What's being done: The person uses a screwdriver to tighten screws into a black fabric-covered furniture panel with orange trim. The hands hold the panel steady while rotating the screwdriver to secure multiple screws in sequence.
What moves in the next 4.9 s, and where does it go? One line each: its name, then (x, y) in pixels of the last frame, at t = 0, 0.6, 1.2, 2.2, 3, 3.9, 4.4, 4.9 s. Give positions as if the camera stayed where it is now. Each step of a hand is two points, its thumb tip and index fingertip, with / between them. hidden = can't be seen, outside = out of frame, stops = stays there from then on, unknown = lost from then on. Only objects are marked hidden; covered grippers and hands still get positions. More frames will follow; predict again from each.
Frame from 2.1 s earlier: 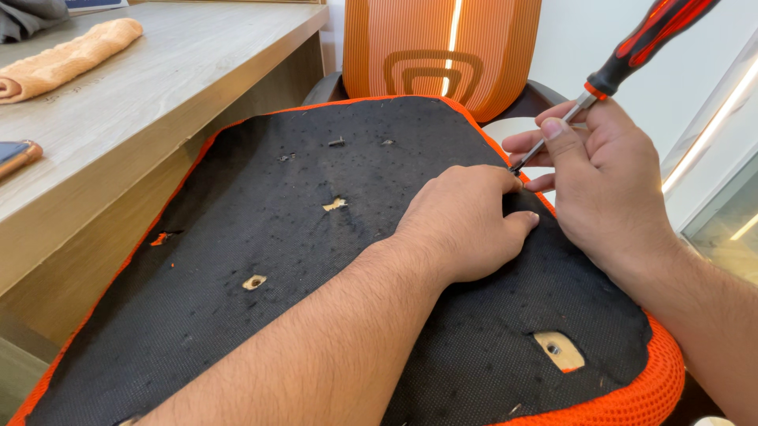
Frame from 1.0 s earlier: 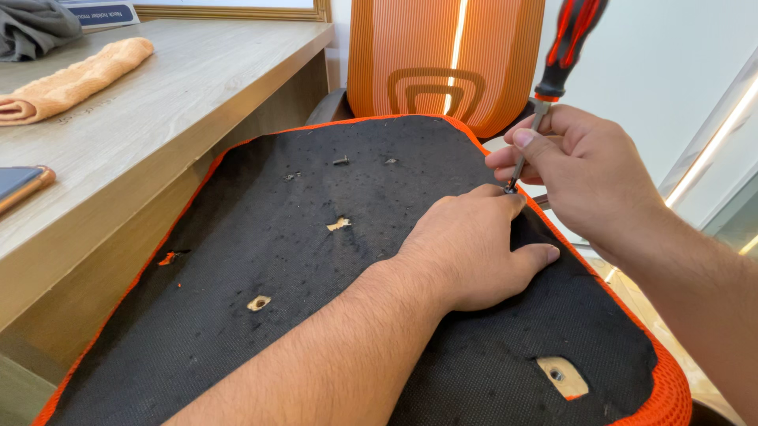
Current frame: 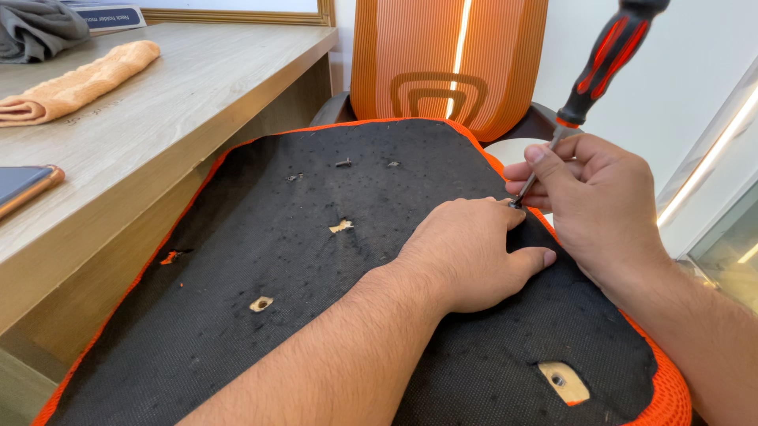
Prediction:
red and black screwdriver: (572, 115) (575, 120) (555, 116) (579, 112) (571, 124) (554, 124) (583, 125) (562, 124)
right hand: (539, 147)/(526, 161) (526, 151)/(510, 162) (518, 152)/(505, 158) (536, 140)/(526, 153) (527, 158)/(531, 171) (520, 152)/(502, 169) (535, 150)/(510, 166) (517, 158)/(501, 177)

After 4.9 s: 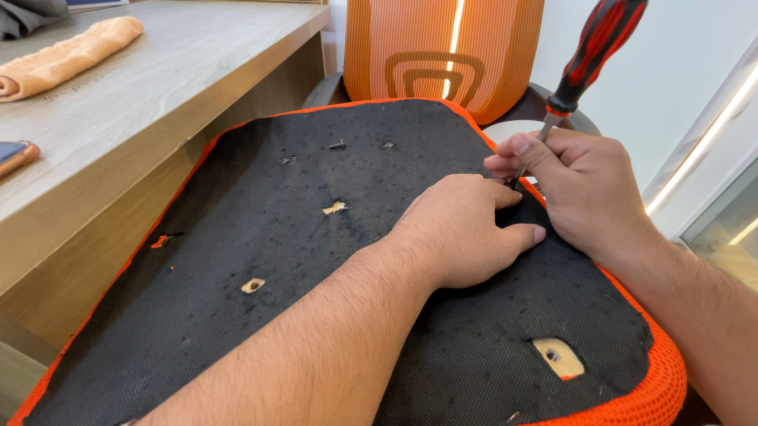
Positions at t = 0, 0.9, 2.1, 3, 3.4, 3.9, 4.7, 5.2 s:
red and black screwdriver: (564, 101) (548, 94) (560, 102) (540, 88) (530, 75) (527, 90) (539, 80) (535, 87)
left hand: (541, 237)/(516, 213) (537, 233)/(517, 209) (532, 231)/(524, 204) (535, 236)/(514, 194) (538, 238)/(518, 204) (539, 238)/(526, 214) stops
right hand: (518, 136)/(501, 157) (514, 149)/(500, 151) (518, 134)/(508, 124) outside/(534, 30) outside/(527, 41) (552, 41)/(523, 70) (519, 54)/(515, 75) (503, 63)/(517, 61)

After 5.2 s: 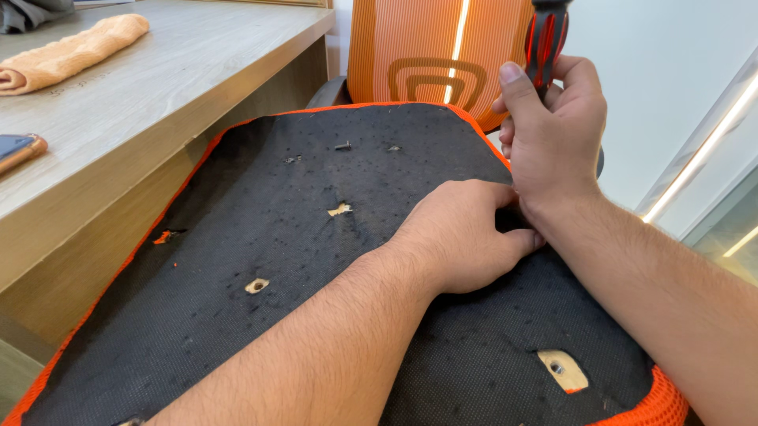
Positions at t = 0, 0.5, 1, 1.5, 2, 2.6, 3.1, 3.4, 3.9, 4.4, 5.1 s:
left hand: (540, 241)/(527, 219) (538, 238)/(525, 216) (538, 236)/(522, 213) (538, 235)/(515, 207) (535, 229)/(523, 175) (533, 230)/(520, 188) (536, 230)/(519, 187) (537, 231)/(516, 192) (536, 233)/(515, 200) (537, 233)/(509, 198) (536, 235)/(512, 209)
right hand: (509, 66)/(522, 65) (541, 53)/(527, 75) (525, 60)/(526, 69) (542, 53)/(524, 69) (542, 53)/(544, 69) (575, 55)/(535, 73) (548, 52)/(540, 60) (581, 45)/(538, 65) (558, 46)/(536, 66) (532, 58)/(538, 70) (527, 58)/(528, 74)

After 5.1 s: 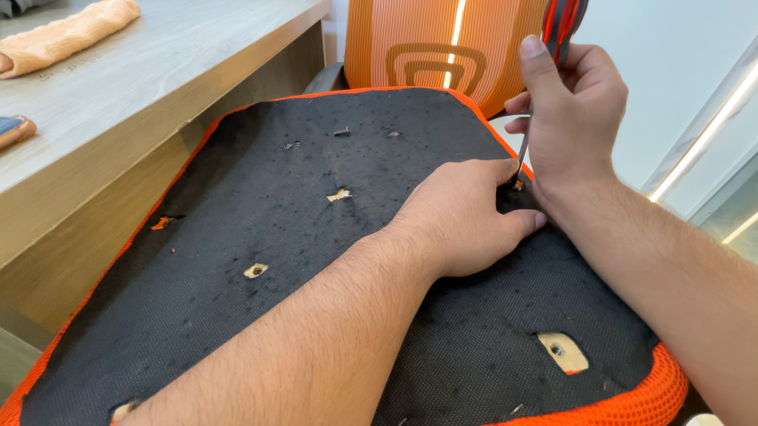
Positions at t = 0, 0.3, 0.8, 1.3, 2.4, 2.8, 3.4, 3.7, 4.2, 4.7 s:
red and black screwdriver: (541, 80) (541, 79) (545, 84) (546, 79) (480, 75) (401, 77) (399, 116) (408, 113) (417, 110) (421, 113)
black seat panel with orange trim: (353, 246) (353, 246) (353, 246) (355, 249) (342, 246) (346, 246) (355, 242) (360, 238) (368, 235) (369, 237)
left hand: (541, 222)/(516, 197) (540, 223)/(516, 196) (535, 224)/(520, 190) (536, 228)/(530, 206) (362, 188)/(345, 172) (349, 191)/(330, 157) (348, 200)/(336, 197) (355, 193)/(343, 192) (365, 190)/(353, 187) (374, 195)/(360, 187)
right hand: (535, 41)/(535, 59) (543, 35)/(530, 54) (543, 52)/(551, 60) (544, 61)/(538, 55) (475, 46)/(460, 57) (403, 38)/(395, 55) (401, 76)/(394, 103) (412, 72)/(405, 101) (425, 68)/(416, 93) (426, 69)/(420, 82)

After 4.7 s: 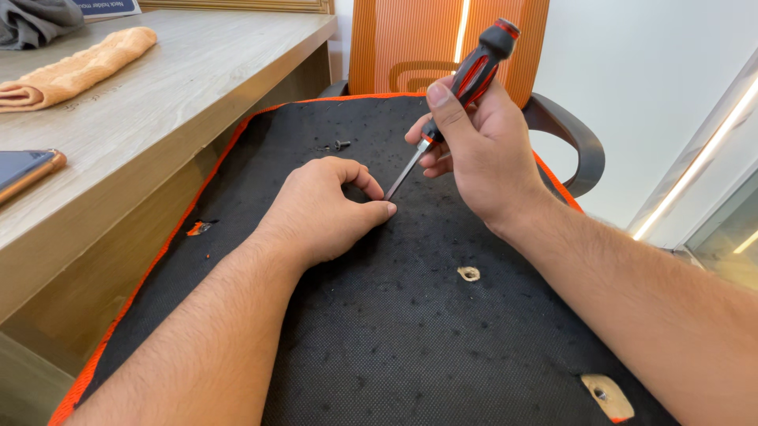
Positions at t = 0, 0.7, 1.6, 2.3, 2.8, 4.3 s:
red and black screwdriver: (436, 130) (418, 124) (417, 120) (419, 129) (422, 137) (407, 116)
left hand: (389, 212)/(375, 204) (399, 183)/(389, 186) (393, 203)/(382, 193) (395, 204)/(390, 194) (397, 202)/(386, 192) (398, 175)/(399, 173)
right hand: (440, 87)/(433, 99) (399, 120)/(397, 125) (394, 118)/(391, 126) (390, 127)/(390, 161) (427, 93)/(420, 71) (386, 122)/(388, 122)

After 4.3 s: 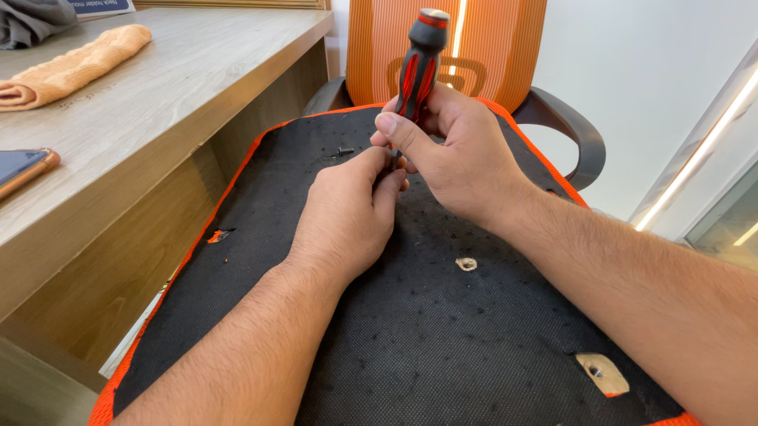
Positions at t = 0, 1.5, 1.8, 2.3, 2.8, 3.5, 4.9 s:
red and black screwdriver: (406, 115) (399, 124) (392, 126) (388, 127) (390, 126) (392, 128) (397, 125)
right hand: (387, 121)/(388, 121) (377, 141)/(388, 135) (375, 146)/(386, 140) (373, 147)/(382, 140) (372, 145)/(381, 142) (380, 146)/(380, 139) (376, 142)/(389, 132)

